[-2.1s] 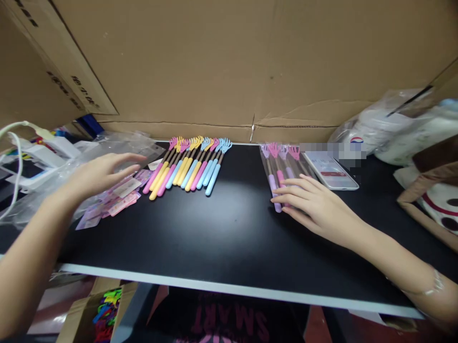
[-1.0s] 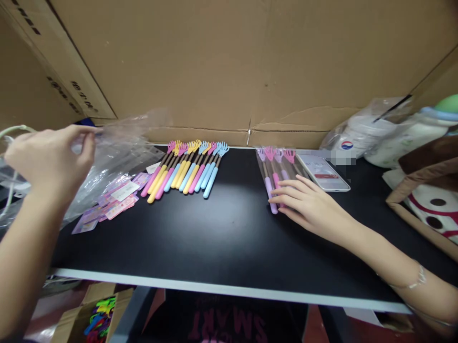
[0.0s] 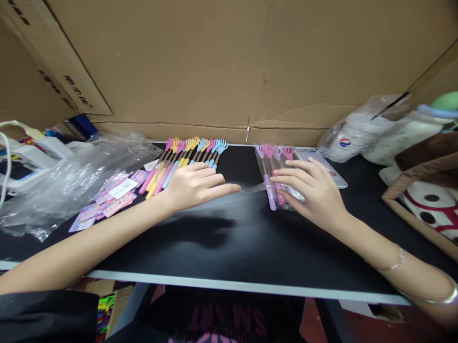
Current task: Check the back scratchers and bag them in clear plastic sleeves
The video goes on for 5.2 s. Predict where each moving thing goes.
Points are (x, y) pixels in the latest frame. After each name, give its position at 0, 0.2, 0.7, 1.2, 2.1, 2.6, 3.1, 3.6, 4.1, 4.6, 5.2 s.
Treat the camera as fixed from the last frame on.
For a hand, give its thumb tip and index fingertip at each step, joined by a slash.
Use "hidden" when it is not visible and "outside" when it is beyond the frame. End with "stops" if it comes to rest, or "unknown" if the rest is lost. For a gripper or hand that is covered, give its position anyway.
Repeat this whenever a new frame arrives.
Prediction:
clear plastic sleeve: (240, 192) (238, 195) (242, 190) (245, 176) (247, 185) (248, 181) (255, 172) (261, 163) (212, 153) (236, 176) (246, 189)
left hand: (224, 183)/(239, 186) (217, 182)/(230, 185) (216, 179)/(225, 173) (213, 174)/(213, 173) (217, 180)/(217, 180) (217, 183)/(219, 182) (215, 183)/(217, 178) (212, 170)/(208, 171) (191, 159)/(197, 160) (226, 199)/(232, 197) (236, 231)/(246, 216)
right hand: (280, 189)/(272, 180) (273, 193)/(266, 192) (282, 177)/(276, 179) (289, 173)/(282, 168) (276, 189)/(276, 181) (279, 177)/(282, 178) (299, 161)/(301, 162) (299, 160)/(301, 160) (290, 169)/(294, 164) (265, 213)/(251, 203) (263, 224)/(246, 201)

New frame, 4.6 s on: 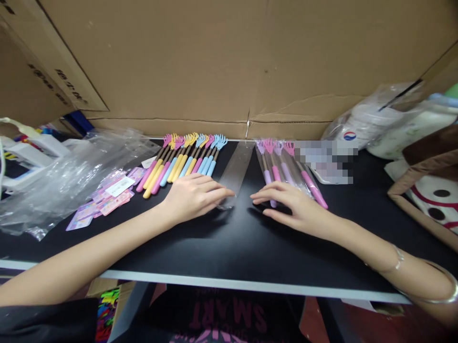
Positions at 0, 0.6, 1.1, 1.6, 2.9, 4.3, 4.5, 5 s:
clear plastic sleeve: (235, 171) (245, 185) (241, 198) (241, 203) (236, 189) (221, 157) (221, 158) (219, 164)
blue back scratcher: (214, 161) (214, 161) (214, 161) (214, 161) (214, 161) (220, 163) (223, 163) (235, 162)
left hand: (225, 196)/(232, 194) (235, 229)/(246, 213) (230, 214)/(241, 198) (228, 206)/(236, 185) (222, 188)/(222, 178) (201, 165)/(203, 156) (203, 166)/(203, 157) (204, 167)/(204, 159)
right hand: (265, 211)/(251, 200) (263, 221)/(246, 198) (265, 215)/(254, 206) (265, 207)/(259, 202) (276, 194)/(261, 179) (224, 188)/(221, 180) (229, 188)/(226, 180) (243, 187)/(239, 179)

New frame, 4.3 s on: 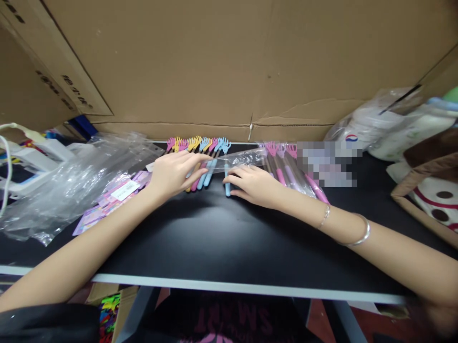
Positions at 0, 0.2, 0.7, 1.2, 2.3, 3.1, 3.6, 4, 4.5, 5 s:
clear plastic sleeve: (225, 161) (226, 162) (224, 168) (226, 172) (228, 178) (229, 175) (228, 179) (229, 182) (233, 187) (237, 188)
blue back scratcher: (226, 168) (229, 167) (241, 166) (243, 165) (301, 155) (288, 181) (282, 188) (280, 189) (277, 189) (270, 188)
left hand: (206, 169)/(208, 160) (208, 170)/(208, 161) (209, 171)/(209, 163) (211, 177)/(211, 166) (213, 183)/(215, 169) (213, 180)/(213, 167) (213, 181)/(214, 169) (216, 184)/(217, 171) (220, 190)/(221, 175) (223, 192)/(225, 177)
right hand: (229, 192)/(226, 184) (234, 192)/(230, 184) (247, 190)/(243, 182) (245, 177)/(247, 171) (299, 165)/(298, 164) (295, 188)/(300, 187) (291, 195)/(294, 191) (290, 196)/(290, 191) (286, 193)/(285, 190) (281, 191)/(279, 187)

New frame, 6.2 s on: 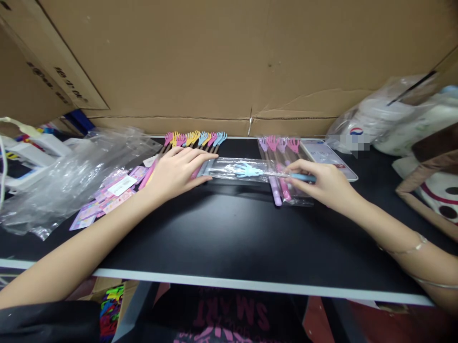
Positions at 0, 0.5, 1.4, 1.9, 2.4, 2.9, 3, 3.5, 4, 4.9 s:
blue back scratcher: (276, 174) (271, 177) (271, 172) (269, 173) (267, 175) (266, 174) (265, 173) (267, 173) (265, 175) (263, 177)

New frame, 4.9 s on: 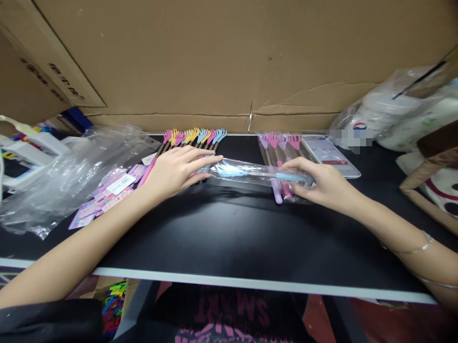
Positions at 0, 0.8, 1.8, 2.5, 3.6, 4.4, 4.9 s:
left hand: (210, 173)/(220, 157) (211, 175)/(219, 159) (215, 181)/(222, 165) (213, 180)/(220, 162) (213, 182)/(222, 162) (212, 169)/(220, 164) (214, 170)/(221, 165)
right hand: (290, 183)/(281, 171) (289, 177)/(292, 170) (286, 182)/(291, 176) (286, 180)/(287, 173) (286, 181)/(286, 172) (282, 184)/(283, 179) (282, 187)/(282, 183)

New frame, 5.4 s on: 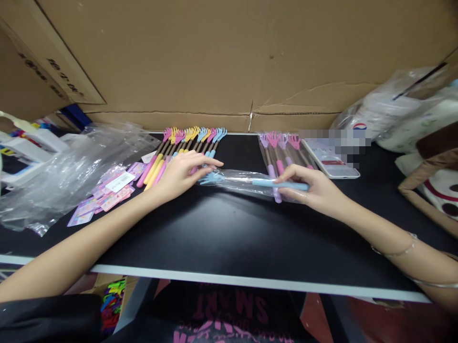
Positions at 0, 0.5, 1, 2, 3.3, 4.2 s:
clear plastic sleeve: (250, 182) (254, 166) (253, 172) (255, 161) (259, 172) (257, 158)
blue back scratcher: (253, 181) (257, 169) (255, 173) (263, 163) (257, 173) (254, 162)
left hand: (214, 168)/(220, 166) (213, 172)/(217, 147) (215, 176)/(222, 157) (193, 152)/(195, 131) (196, 167)/(208, 155) (196, 164)/(205, 152)
right hand: (277, 190)/(278, 186) (282, 177)/(287, 171) (281, 181)/(291, 172) (288, 170)/(296, 165) (284, 178)/(281, 171) (306, 153)/(291, 161)

